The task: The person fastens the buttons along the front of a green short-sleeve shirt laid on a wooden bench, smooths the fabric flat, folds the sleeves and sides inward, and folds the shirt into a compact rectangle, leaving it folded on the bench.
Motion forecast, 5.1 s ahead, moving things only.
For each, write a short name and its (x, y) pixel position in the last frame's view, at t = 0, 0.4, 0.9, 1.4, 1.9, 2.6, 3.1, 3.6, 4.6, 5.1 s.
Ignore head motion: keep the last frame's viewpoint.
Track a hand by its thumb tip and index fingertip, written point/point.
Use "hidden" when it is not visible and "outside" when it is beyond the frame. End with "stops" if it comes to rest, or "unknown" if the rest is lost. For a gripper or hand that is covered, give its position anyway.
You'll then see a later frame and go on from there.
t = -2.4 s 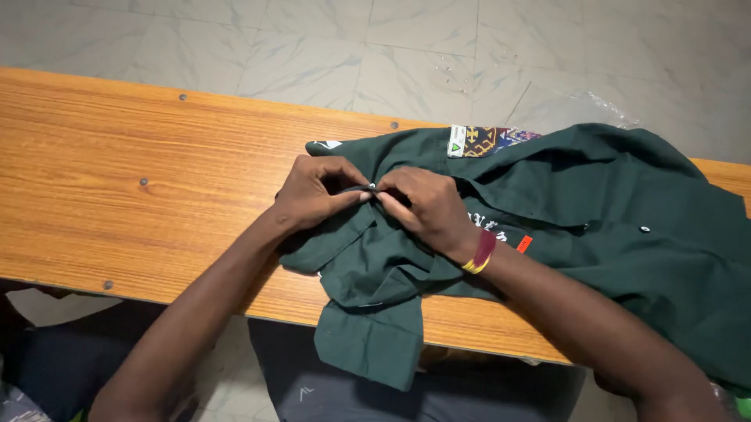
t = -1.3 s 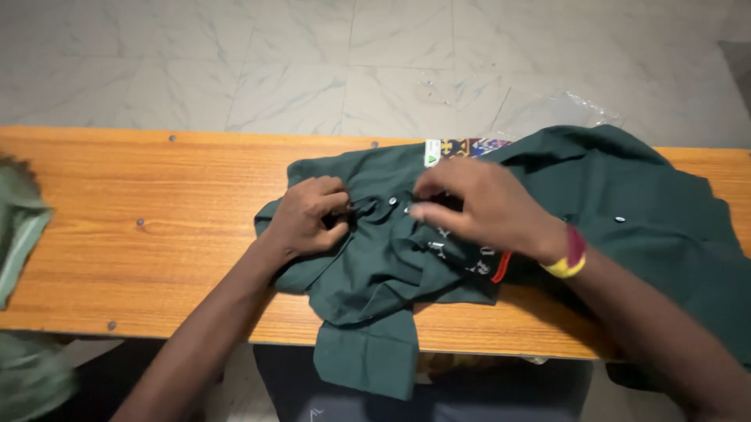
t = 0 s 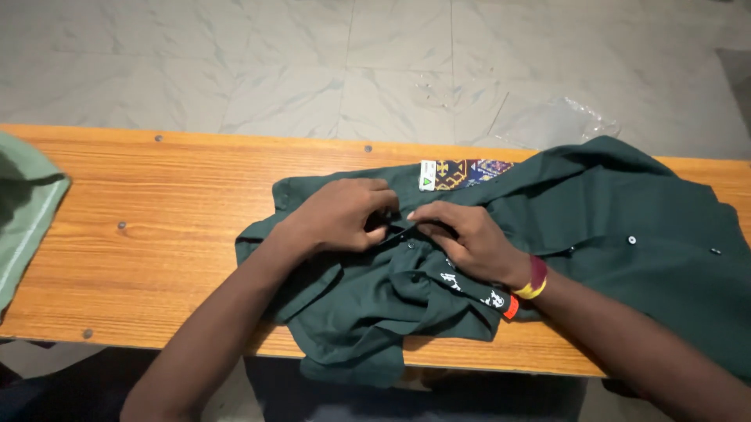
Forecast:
dark green button-up shirt: (510, 229) (512, 236) (511, 236) (509, 237) (506, 236) (509, 237) (508, 235) (507, 236) (502, 245) (515, 265)
left hand: (381, 230)/(391, 210) (385, 217)/(382, 209) (398, 208)/(388, 206) (391, 208)/(390, 206) (392, 224)/(396, 213) (389, 225)/(391, 215) (391, 224)/(391, 217) (387, 221)/(388, 213) (388, 243)/(388, 225) (463, 224)/(441, 213)
right hand: (423, 234)/(413, 216) (412, 253)/(413, 242) (402, 241)/(406, 230) (409, 233)/(411, 227) (406, 233)/(406, 225) (405, 230)/(411, 218) (402, 233)/(408, 219) (403, 229)/(414, 222) (497, 248)/(503, 226) (496, 231)/(496, 220)

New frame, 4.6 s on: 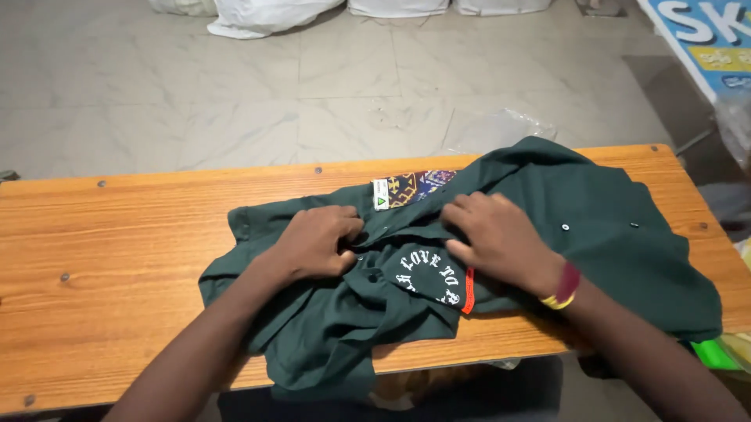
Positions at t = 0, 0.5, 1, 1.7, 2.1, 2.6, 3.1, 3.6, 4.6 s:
dark green button-up shirt: (452, 240) (468, 257) (459, 247) (464, 258) (465, 249) (455, 251) stops
left hand: (349, 254)/(347, 237) (416, 226)/(395, 220) (402, 225)/(389, 224) (392, 205)/(386, 209) (391, 206)/(385, 206) (393, 212)/(390, 210) (394, 218)/(392, 207) (396, 218)/(393, 206) (393, 217)/(393, 214)
right hand: (448, 244)/(450, 223) (446, 229)/(444, 218) (443, 212)/(450, 203) (402, 240)/(401, 224) (404, 227)/(404, 218) (405, 226)/(405, 220) (401, 225)/(406, 217) (404, 221)/(403, 201) (407, 217)/(410, 207)

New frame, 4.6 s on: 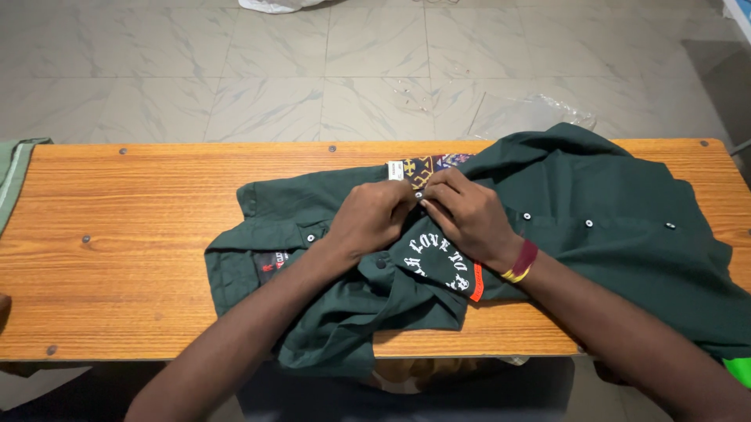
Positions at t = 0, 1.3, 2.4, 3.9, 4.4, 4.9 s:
left hand: (409, 204)/(408, 201) (378, 225)/(394, 210) (393, 218)/(401, 206) (455, 188)/(449, 189) (454, 189)/(453, 186) (454, 199)/(456, 192)
right hand: (423, 204)/(427, 194) (552, 200)/(540, 185) (711, 231)/(709, 185) (468, 205)/(469, 196) (465, 205)/(469, 198) (463, 204)/(471, 191)

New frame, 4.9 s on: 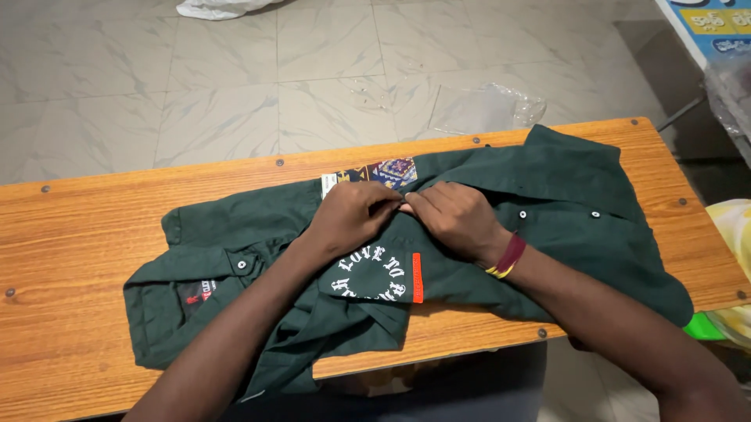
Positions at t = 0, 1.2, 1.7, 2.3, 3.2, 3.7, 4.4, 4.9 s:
dark green button-up shirt: (411, 240) (419, 244) (406, 240) (414, 242) (419, 247) (418, 248) (411, 236) (421, 223)
left hand: (397, 206)/(399, 198) (419, 218)/(395, 210) (442, 194)/(440, 188) (453, 184)/(445, 185) (450, 205)/(455, 192) (452, 209)/(459, 188) (457, 220)/(457, 204) (517, 200)/(513, 192)
right hand: (406, 211)/(412, 196) (466, 216)/(480, 199) (452, 221)/(456, 207) (460, 214)/(462, 204) (462, 206)/(469, 185) (466, 207)/(473, 202) (541, 228)/(561, 198) (534, 220)/(535, 203)

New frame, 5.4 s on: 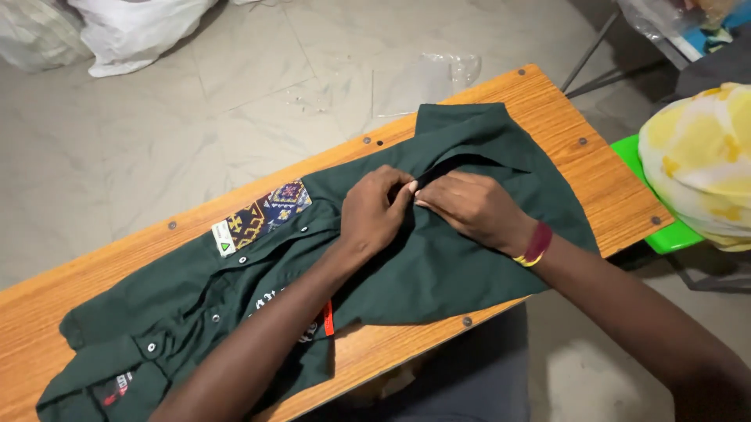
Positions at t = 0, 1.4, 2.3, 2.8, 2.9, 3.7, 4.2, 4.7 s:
dark green button-up shirt: (329, 240) (320, 248) (317, 254) (309, 254) (311, 251) (326, 249) stops
left hand: (414, 185)/(411, 182) (406, 198)/(408, 194) (414, 212)/(412, 192) (439, 195)/(422, 166) (449, 183)/(437, 157) (477, 161)/(468, 166) (480, 169)/(472, 173) (473, 178)/(474, 173)
right hand: (422, 207)/(424, 197) (423, 192)/(423, 181) (429, 200)/(433, 182) (457, 203)/(473, 183) (469, 194)/(476, 177) (485, 196)/(487, 189) (485, 189)/(488, 181) (484, 192)/(484, 168)

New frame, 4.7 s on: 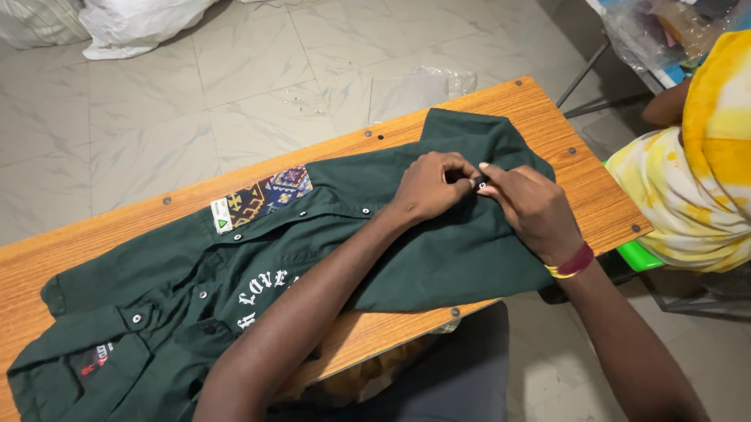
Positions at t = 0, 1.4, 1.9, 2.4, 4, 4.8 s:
dark green button-up shirt: (323, 234) (341, 255) (327, 248) (257, 176) (286, 233) (277, 243)
left hand: (473, 181)/(473, 176) (155, 249)/(138, 235) (78, 249)/(60, 243) outside (1, 195)/outside unknown
right hand: (482, 194)/(485, 170) (477, 145)/(473, 130) (458, 118)/(454, 112) unknown

